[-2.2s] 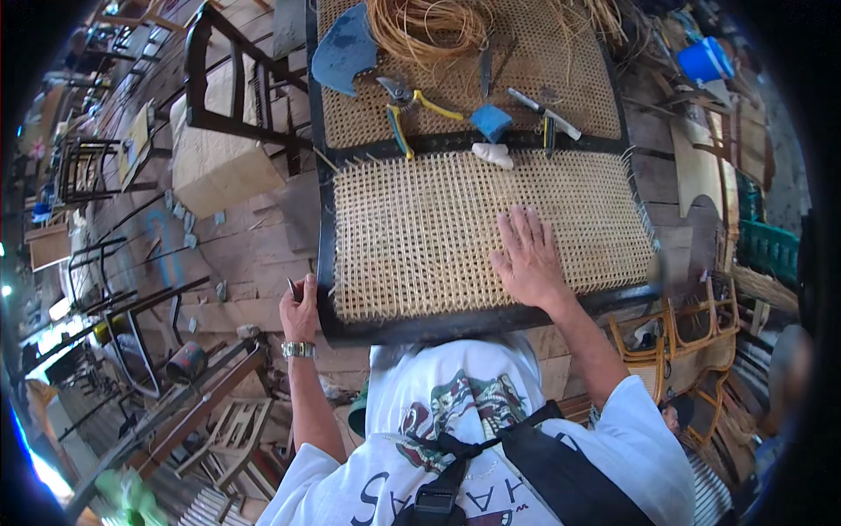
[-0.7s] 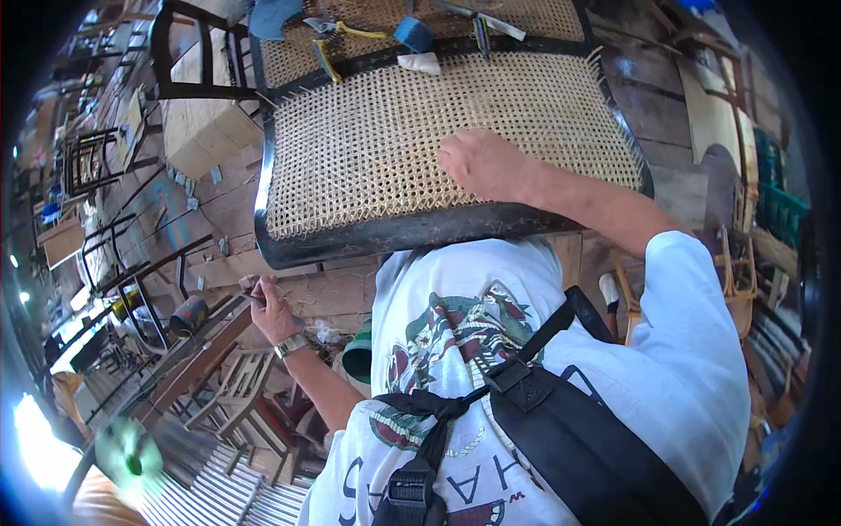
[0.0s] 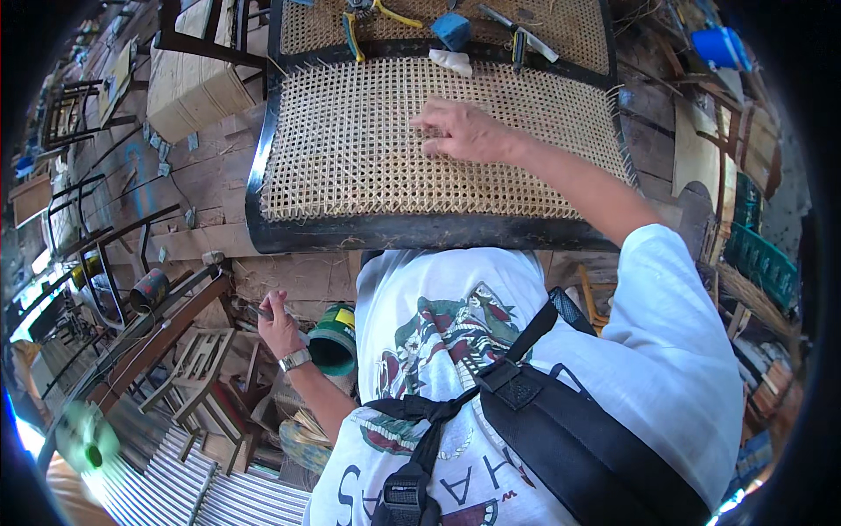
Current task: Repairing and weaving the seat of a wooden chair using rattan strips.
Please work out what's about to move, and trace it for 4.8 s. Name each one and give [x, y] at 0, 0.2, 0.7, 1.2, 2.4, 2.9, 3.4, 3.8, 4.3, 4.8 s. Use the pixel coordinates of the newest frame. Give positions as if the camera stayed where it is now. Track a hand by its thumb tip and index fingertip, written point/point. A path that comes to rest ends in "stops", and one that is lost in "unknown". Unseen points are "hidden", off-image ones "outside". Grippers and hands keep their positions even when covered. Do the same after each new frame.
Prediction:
yellow and green pruning shears: [364, 11] [364, 11] [364, 11] [434, 61] [553, 219] [518, 226] [524, 227] [508, 217] [507, 210] [519, 226]
thin metal blade: [260, 312] [257, 302] [265, 287] [266, 269] [485, 222] [457, 215] [480, 201] [461, 185] [372, 203] [423, 195]
left hand: [270, 293]/[276, 293] [268, 283]/[273, 283] [274, 271]/[280, 273] [285, 251]/[288, 255] [493, 233]/[465, 183] [465, 228]/[437, 176] [471, 208]/[469, 175] [454, 189]/[469, 175] [398, 196]/[398, 179] [409, 194]/[410, 167]
right hand: [423, 136]/[430, 132] [406, 118]/[414, 120] [329, 46]/[381, 1] [446, 98]/[437, 83] [588, 259]/[532, 230] [562, 257]/[501, 242] [567, 260]/[505, 244] [549, 244]/[488, 237] [543, 235]/[487, 227] [563, 257]/[501, 243]

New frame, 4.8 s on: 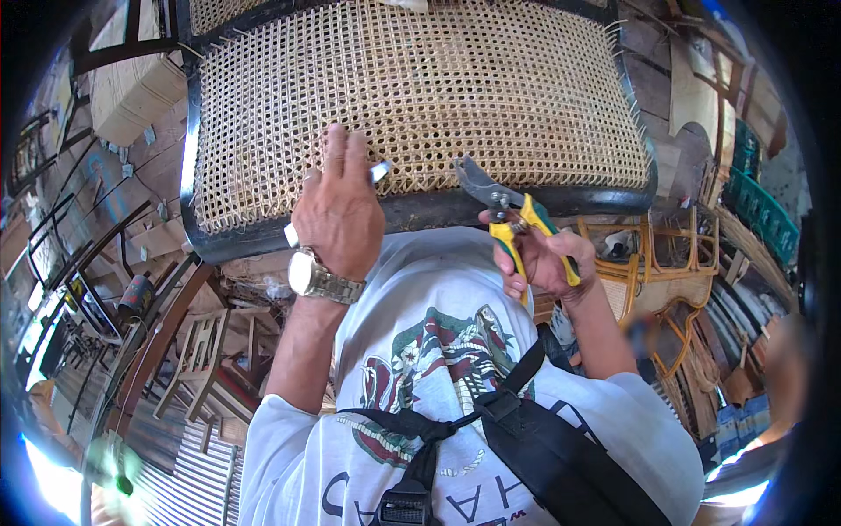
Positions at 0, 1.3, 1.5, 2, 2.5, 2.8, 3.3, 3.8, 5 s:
yellow and green pruning shears: [505, 204] [588, 163] [593, 167] [584, 178] [538, 193] [535, 192] [487, 184] [482, 181] [307, 9]
thin metal blade: [378, 171] [387, 181] [458, 229] [474, 243] [422, 114] [415, 122] [420, 138] [421, 144] hidden
left hand: [361, 173]/[358, 138] [459, 220]/[465, 172] [442, 200]/[438, 158] [458, 215]/[454, 169] [446, 138]/[415, 136] [429, 135]/[420, 131] [419, 144]/[428, 131] [420, 150]/[429, 131] [384, 241]/[395, 204]
right hand: [562, 244]/[483, 220] [635, 221]/[559, 168] [639, 226]/[563, 172] [628, 234]/[555, 183] [590, 237]/[515, 204] [584, 234]/[507, 206] [533, 205]/[472, 209] [524, 199]/[474, 205] [344, 38]/outside

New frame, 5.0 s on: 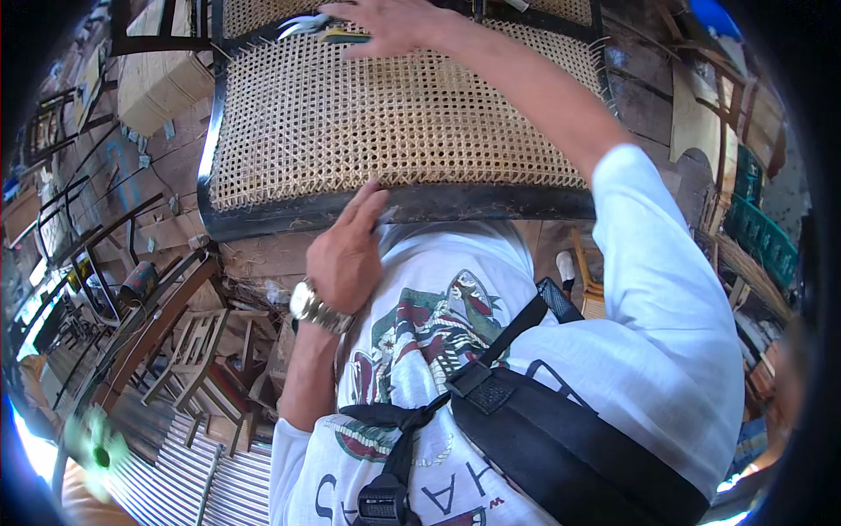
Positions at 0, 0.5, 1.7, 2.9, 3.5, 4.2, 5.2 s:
yellow and green pruning shears: [323, 25] [304, 3] stops
small blue sanding pad: hidden outside [249, 118] [373, 93] [540, 79] [434, 16] [234, 74]
small white cloth wad: [401, 18] [401, 18] [401, 18] [401, 18] [418, 22] outside outside
thin metal blade: hidden [311, 225] [184, 189] [172, 158] hidden hidden [201, 236]
left hand: [373, 229]/[385, 196] [313, 215]/[310, 193] [191, 175]/[196, 162] [178, 144]/[186, 137] [414, 39]/[419, 16] outside [210, 230]/[211, 229]
right hand: [352, 52]/[333, 3] [360, 143]/[337, 94] [281, 119]/[278, 106] [384, 123]/[389, 105] [536, 74]/[552, 75] [451, 32]/[445, 17] [241, 84]/[244, 69]

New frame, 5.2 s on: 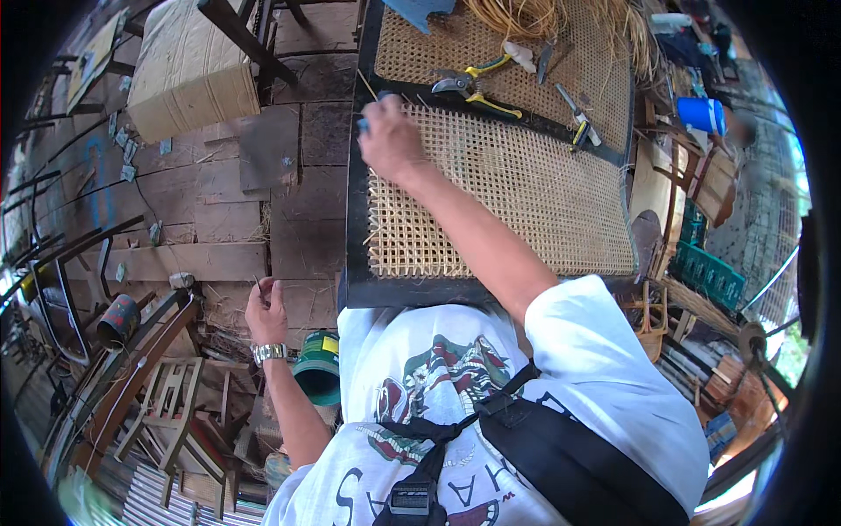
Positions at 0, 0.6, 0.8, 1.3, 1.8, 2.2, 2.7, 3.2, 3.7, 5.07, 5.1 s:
small blue sanding pad: [369, 118] [356, 215] [439, 151] [546, 156] [583, 75] stops
small white cloth wad: [520, 57] [520, 57] [520, 57] [520, 57] [522, 56] [501, 40] [505, 150] [480, 171] [527, 155] [405, 199] [401, 208]
thin metal blade: [260, 288] [298, 350] [334, 371] hidden hidden hidden [353, 352] hidden hidden hidden hidden
left hand: [276, 283]/[271, 281] [310, 343]/[306, 344] [342, 361]/[338, 364] [382, 373]/[377, 375] [378, 368]/[374, 370] [380, 379]/[376, 382] [367, 346]/[363, 351] [369, 358]/[363, 357] [365, 343]/[359, 343] [380, 349]/[373, 351] [379, 348]/[372, 350]
right hand: [374, 133]/[377, 118] [397, 201]/[373, 186] [430, 166]/[432, 151] [540, 164]/[537, 153] [526, 76]/[532, 57] [509, 45]/[505, 35] [519, 143]/[510, 139] [486, 172]/[482, 181] [525, 165]/[516, 159] [409, 229]/[400, 226] [408, 229]/[400, 226]

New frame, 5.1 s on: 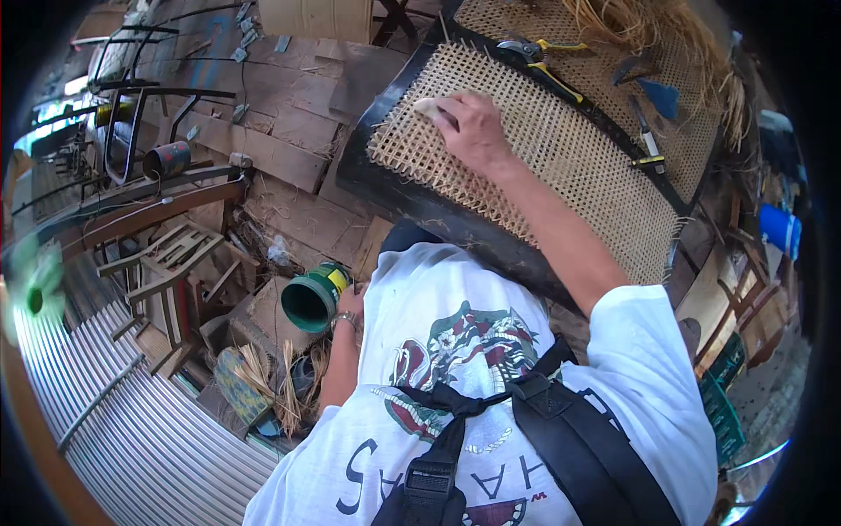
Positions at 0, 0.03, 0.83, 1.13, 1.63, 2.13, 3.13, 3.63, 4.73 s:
small white cloth wad: [430, 109] [422, 114] [457, 67] [463, 47] [526, 86] [453, 82] [462, 166] [449, 169] [501, 92]
thin metal blade: hidden hidden hidden hidden [328, 254] [338, 260] hidden hidden [294, 200]
left hand: [369, 286]/[362, 287] [368, 284]/[362, 285] [360, 285]/[355, 285] [354, 274]/[350, 276] [343, 252]/[342, 257] [352, 259]/[348, 261] [363, 289]/[359, 289] [351, 295]/[348, 296] [305, 203]/[303, 211]
right hand: [425, 142]/[419, 136] [424, 141]/[418, 135] [451, 82]/[454, 77] [458, 67]/[462, 62] [527, 103]/[535, 99] [473, 97]/[475, 96] [481, 169]/[472, 165] [466, 168]/[458, 156] [488, 105]/[493, 95]

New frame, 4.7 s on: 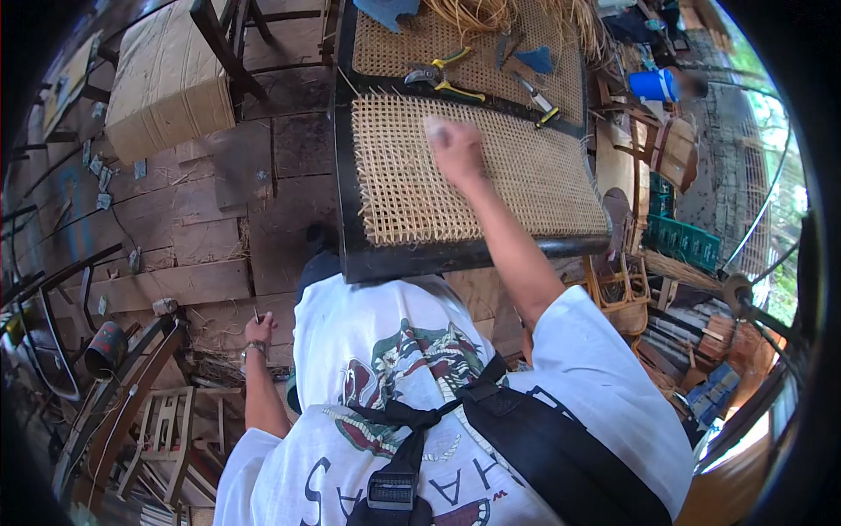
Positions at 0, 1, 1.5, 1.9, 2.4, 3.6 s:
small white cloth wad: [434, 128] [459, 184] [474, 204] [551, 171] [550, 148] [513, 64]
thin metal blade: [256, 316] [249, 285] [254, 279] hidden hidden hidden
left hand: [270, 312]/[271, 320] [266, 283]/[265, 289] [267, 281]/[264, 291] [286, 316]/[285, 325] [363, 333]/[355, 334] [382, 341]/[372, 342]
right hand: [423, 143]/[420, 131] [486, 189]/[490, 181] [485, 221]/[489, 209] [548, 184]/[548, 181] [549, 155]/[545, 158] [465, 76]/[462, 71]

